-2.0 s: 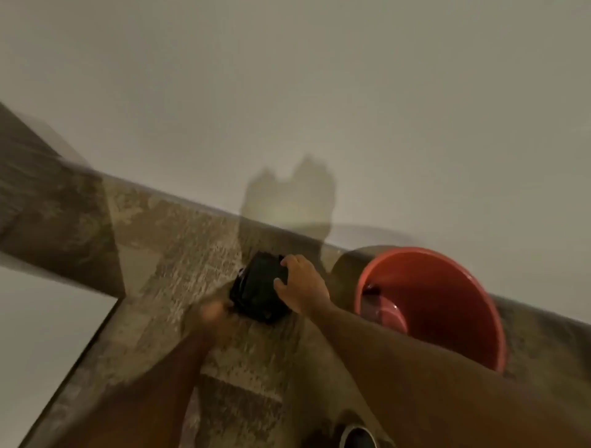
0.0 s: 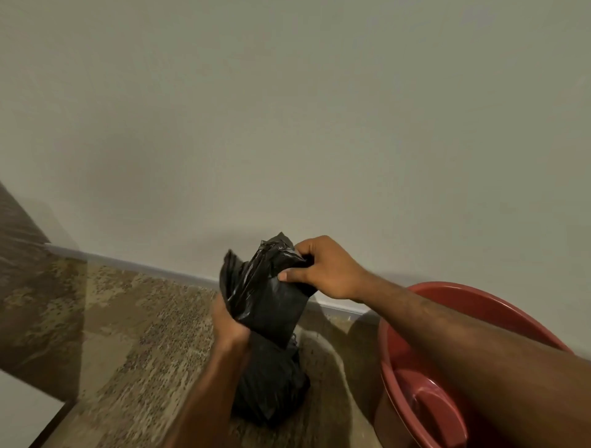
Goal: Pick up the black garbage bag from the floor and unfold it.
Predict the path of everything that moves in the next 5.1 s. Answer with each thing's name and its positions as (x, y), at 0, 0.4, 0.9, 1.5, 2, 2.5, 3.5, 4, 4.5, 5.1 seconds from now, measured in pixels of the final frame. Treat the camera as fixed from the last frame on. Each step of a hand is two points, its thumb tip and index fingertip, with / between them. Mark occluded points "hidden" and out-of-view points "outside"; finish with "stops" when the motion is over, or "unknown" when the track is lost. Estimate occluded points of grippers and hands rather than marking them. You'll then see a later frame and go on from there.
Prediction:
black garbage bag: (266, 288) (304, 263) (308, 288) (354, 237) (299, 273) (299, 286) (291, 255) (291, 269) (302, 291) (322, 242)
left hand: (243, 288)/(249, 283) (210, 299)/(214, 299) (279, 251)/(287, 254) (290, 300)/(295, 302) (293, 247)/(295, 261) (291, 248)/(304, 253) (223, 255)/(237, 249) (213, 246)/(223, 246) (306, 181)/(307, 199) (198, 217)/(208, 222)
right hand: (279, 275)/(298, 277) (285, 253)/(306, 248) (289, 253)/(309, 256) (366, 161)/(378, 166) (321, 256)/(320, 224) (292, 250)/(301, 258) (360, 234)/(352, 241) (356, 227)/(356, 232) (314, 229)/(321, 196) (399, 200)/(388, 202)

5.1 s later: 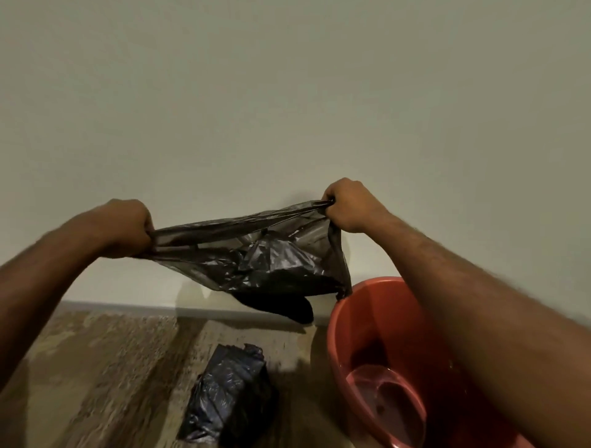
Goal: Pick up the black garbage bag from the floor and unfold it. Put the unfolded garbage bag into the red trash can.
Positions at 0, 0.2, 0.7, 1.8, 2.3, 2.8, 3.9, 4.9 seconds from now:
black garbage bag: (263, 256) (254, 180) (250, 267) (415, 221) (459, 324) (421, 361) (405, 347) (411, 347)
left hand: (137, 247)/(149, 250) (102, 146)/(114, 133) (118, 229)/(142, 215) unknown
right hand: (330, 209)/(322, 211) (349, 155)/(335, 132) (325, 218)/(329, 232) outside/(562, 110) (559, 256)/(544, 270) (490, 307)/(495, 315) (500, 341)/(490, 344) (553, 415)/(532, 396)

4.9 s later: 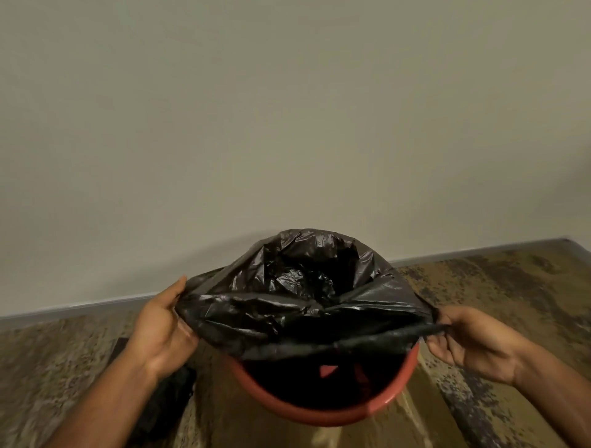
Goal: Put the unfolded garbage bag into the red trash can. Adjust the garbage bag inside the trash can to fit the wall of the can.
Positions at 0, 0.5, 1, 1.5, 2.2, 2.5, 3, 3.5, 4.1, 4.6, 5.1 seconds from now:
black garbage bag: (307, 300) (317, 313) (313, 333) (316, 319) (319, 324) (319, 323) (317, 326) (318, 332) stops
left hand: (191, 277)/(213, 280) (209, 356)/(216, 322) (215, 365)/(236, 344) (235, 359)/(246, 354) (248, 290)/(251, 283) (248, 277)/(244, 267) (241, 283)/(266, 246) (243, 280)/(269, 248) (302, 336)/(299, 313) (276, 345)/(281, 328) (318, 435)/(298, 400)
right hand: (431, 332)/(415, 319) (436, 407)/(406, 359) (397, 422)/(370, 396) (395, 374)/(386, 376) (378, 284)/(369, 257) (369, 275)/(381, 260) (305, 331)/(288, 300) (332, 335)/(322, 322) (340, 334)/(328, 307) (374, 324)/(355, 318) (343, 395)/(347, 392)

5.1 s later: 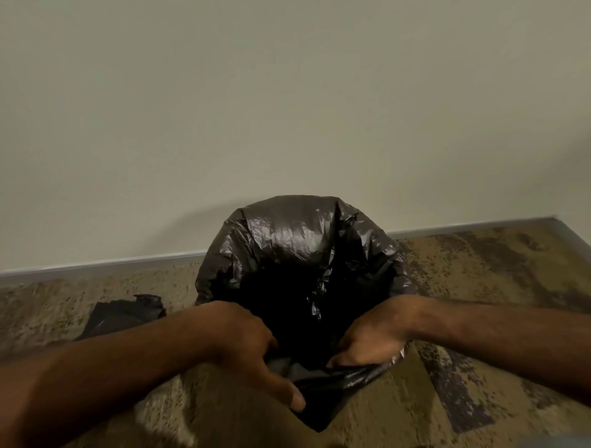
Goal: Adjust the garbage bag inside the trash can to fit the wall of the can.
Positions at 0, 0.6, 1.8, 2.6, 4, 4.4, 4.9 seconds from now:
left hand: (304, 400)/(284, 365) (337, 406)/(333, 364) (270, 351)/(262, 319) (242, 250)/(238, 221) (231, 267)/(228, 238) (222, 260)/(236, 273) (226, 236)/(222, 239)
right hand: (330, 361)/(334, 358) (269, 265)/(271, 268) (355, 348)/(353, 326) (370, 258)/(359, 215) (369, 288)/(384, 237) (375, 308)/(393, 267) (382, 281)/(400, 258)

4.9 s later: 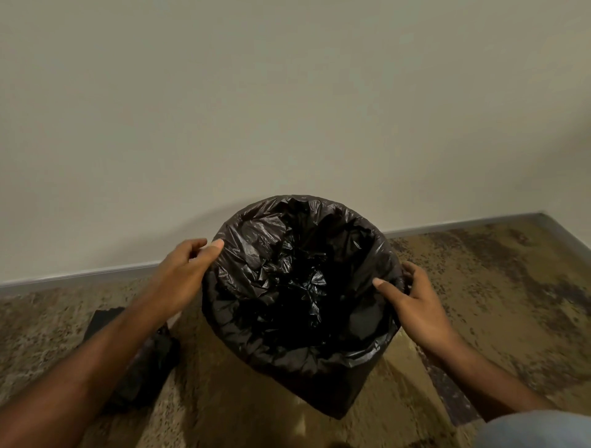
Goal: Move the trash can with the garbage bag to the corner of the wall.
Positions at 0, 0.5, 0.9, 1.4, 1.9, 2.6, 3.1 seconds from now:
black garbage bag: (304, 294) (301, 292) (333, 236) (523, 156) outside (588, 224) outside
red trash can: (304, 294) (301, 292) (333, 239) (516, 167) outside (578, 231) (585, 237)
left hand: (223, 239)/(219, 242) (227, 253)/(224, 258) (252, 205)/(250, 209) (406, 121)/(384, 126) outside/(555, 197) (572, 241)/(543, 246) outside/(541, 246)
right hand: (376, 278)/(393, 255) (376, 300)/(383, 258) (414, 254)/(420, 210) outside outside outside outside

